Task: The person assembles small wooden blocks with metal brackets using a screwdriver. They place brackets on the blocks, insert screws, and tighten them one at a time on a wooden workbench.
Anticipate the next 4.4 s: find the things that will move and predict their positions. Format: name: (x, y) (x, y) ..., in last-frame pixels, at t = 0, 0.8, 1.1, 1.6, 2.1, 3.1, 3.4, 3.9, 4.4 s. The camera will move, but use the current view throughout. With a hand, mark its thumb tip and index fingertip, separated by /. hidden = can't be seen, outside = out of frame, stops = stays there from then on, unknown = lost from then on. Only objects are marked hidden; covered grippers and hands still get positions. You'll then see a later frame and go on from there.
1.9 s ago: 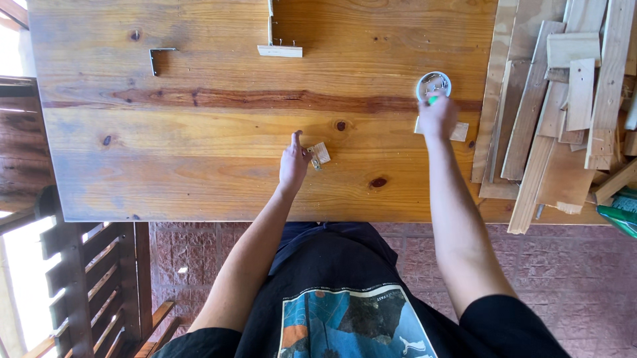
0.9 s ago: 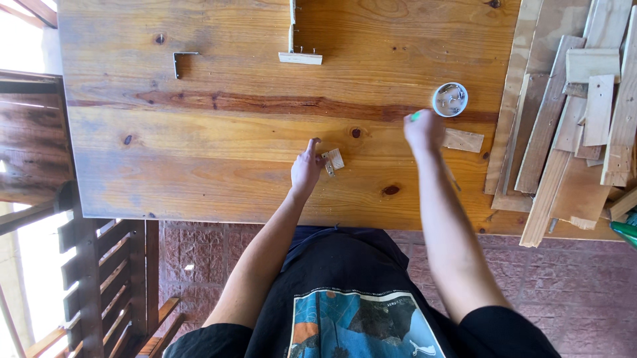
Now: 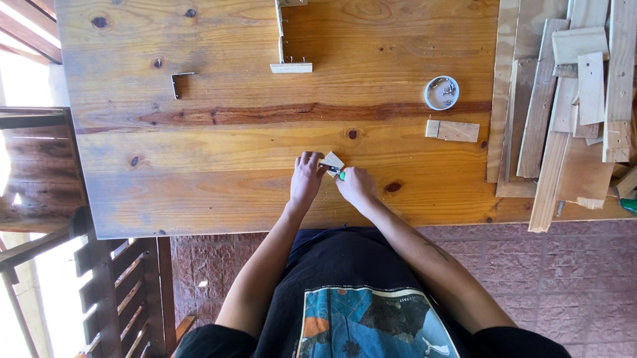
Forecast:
green-handled screwdriver: (346, 179) (337, 189) (340, 192) (362, 183) (394, 180) (473, 152) (473, 154) (463, 179) (459, 165)
metal L-bracket: (329, 168) (182, 105) (179, 97) (186, 99) stops
small square wooden block: (333, 162) (333, 162) (333, 162) (334, 162) (360, 158) (468, 134) (469, 129) stops
metal L-bracket: hidden hidden hidden hidden (293, 2) (293, 2) (293, 2) outside (337, 74)
wooden block with screw holes: (279, 18) (279, 18) (279, 18) (279, 18) (279, 18) (279, 18) (279, 18) (306, 58) (333, 97)
wooden block with screw holes: (294, 3) (294, 3) (294, 3) (294, 3) (294, 3) (294, 3) (294, 3) outside (337, 64)
left hand: (328, 168)/(322, 159) (179, 111)/(177, 113) (179, 107)/(173, 106) (212, 116)/(190, 106) (352, 165)/(353, 157) (369, 165)/(367, 162) (324, 99)/(324, 95) (283, 13)/(284, 10) (323, 89)/(324, 92)
right hand: (336, 179)/(344, 185) (324, 183)/(326, 182) (327, 185)/(330, 185) (330, 173)/(347, 149) (357, 174)/(369, 145) (453, 142)/(482, 135) (454, 142)/(485, 136) (458, 184)/(465, 166) (443, 162)/(466, 152)

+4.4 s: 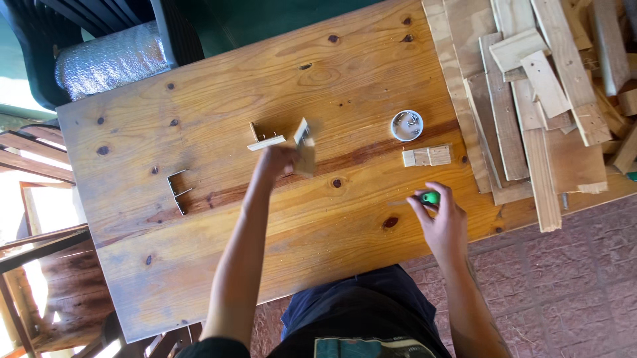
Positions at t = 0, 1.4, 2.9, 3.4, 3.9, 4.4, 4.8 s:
green-handled screwdriver: (424, 199) (348, 219) (326, 220) (326, 216) (369, 217) (390, 160) (385, 159)
metal L-bracket: (304, 139) (329, 222) stops
wooden block with screw holes: (306, 159) (336, 216) (334, 218) (335, 218) (334, 217) (334, 215) (328, 214)
wooden block with screw holes: (302, 130) (333, 230) (335, 230) (337, 229) (334, 228) (336, 232) (341, 226)
left hand: (295, 155)/(298, 156) (331, 212)/(323, 210) (331, 212)/(326, 210) (331, 210)/(326, 209) (331, 209)/(326, 207) (328, 214)/(323, 201) (320, 220)/(317, 212)
right hand: (409, 200)/(426, 186) (342, 221)/(350, 213) (326, 221)/(333, 207) (319, 220)/(318, 204) (322, 208)/(338, 211) (380, 157)/(377, 156) (366, 161)/(379, 178)

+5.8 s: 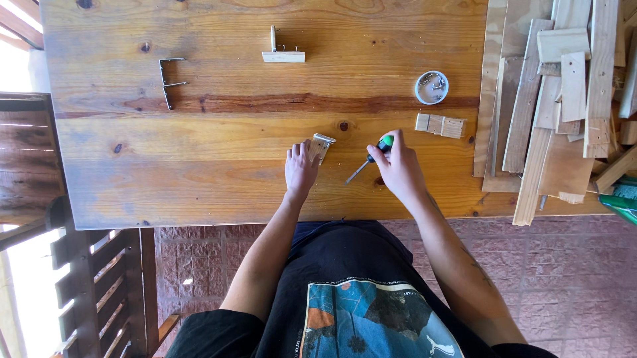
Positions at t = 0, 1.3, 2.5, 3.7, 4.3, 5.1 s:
green-handled screwdriver: (374, 154) (347, 152) (337, 144) (336, 150) (339, 146) hidden
right hand: (370, 146)/(384, 141) (342, 150)/(354, 148) (327, 140)/(349, 151) (336, 152)/(349, 143) (336, 150)/(334, 130) (324, 150)/(327, 154)

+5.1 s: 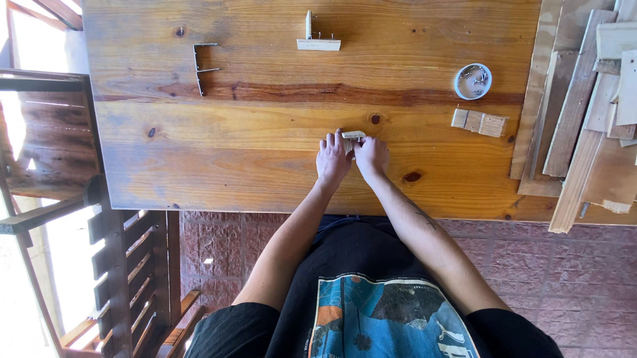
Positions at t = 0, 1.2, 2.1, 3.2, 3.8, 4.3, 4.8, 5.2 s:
green-handled screwdriver: hidden (411, 141) (448, 181) (409, 147) (386, 147) (384, 148) (384, 148) (373, 146)
metal L-bracket: (356, 141) (356, 138) (328, 147) (347, 160) (354, 158) stops
wooden block with screw holes: (349, 147) (349, 151) (422, 153) (475, 156) stops
wooden block with screw holes: (353, 134) (354, 129) (312, 135) (347, 148) (348, 144) stops
left hand: (354, 152)/(340, 130) (345, 138)/(342, 137) (320, 148)/(320, 145) (345, 159)/(332, 171) (357, 153)/(351, 162) stops
right hand: (354, 142)/(357, 147) (395, 141)/(404, 129) (418, 168)/(430, 150) (410, 133)/(424, 128) (381, 148)/(397, 142) (379, 148)/(394, 142) (379, 148)/(395, 141) (367, 131)/(388, 143)

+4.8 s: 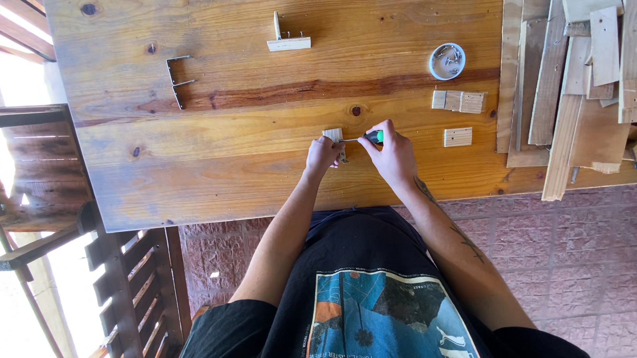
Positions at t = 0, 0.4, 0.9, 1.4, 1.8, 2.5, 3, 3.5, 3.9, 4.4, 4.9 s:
green-handled screwdriver: (366, 138) (354, 138) hidden hidden hidden (351, 125) (374, 145) (378, 138) (449, 67) (381, 131) (369, 152)
right hand: (361, 139)/(375, 131) (346, 124)/(369, 133) (351, 143)/(347, 141) (338, 139)/(357, 131) (338, 145)/(337, 136) (338, 133)/(342, 103) (337, 141)/(347, 140) (346, 136)/(350, 136) (440, 59)/(445, 69) (368, 138)/(378, 125) (364, 153)/(372, 145)

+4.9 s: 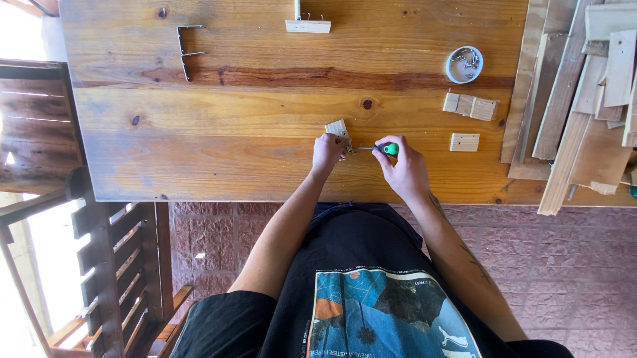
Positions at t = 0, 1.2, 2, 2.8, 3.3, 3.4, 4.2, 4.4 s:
green-handled screwdriver: (380, 149) (364, 154) (366, 154) (394, 149) (382, 153) (382, 150) (369, 140) (361, 142)
left hand: (350, 139)/(346, 154) (348, 141)/(348, 153) (346, 142)/(346, 153) (347, 143)/(346, 152) (349, 142)/(347, 149) (349, 142)/(347, 150) (339, 145)/(333, 146) (338, 147)/(333, 147)
right hand: (374, 150)/(383, 142) (358, 149)/(378, 162) (373, 167)/(371, 161) (348, 142)/(366, 149) (352, 144)/(354, 150) (351, 142)/(354, 146) (354, 143)/(363, 156) (349, 150)/(354, 154)

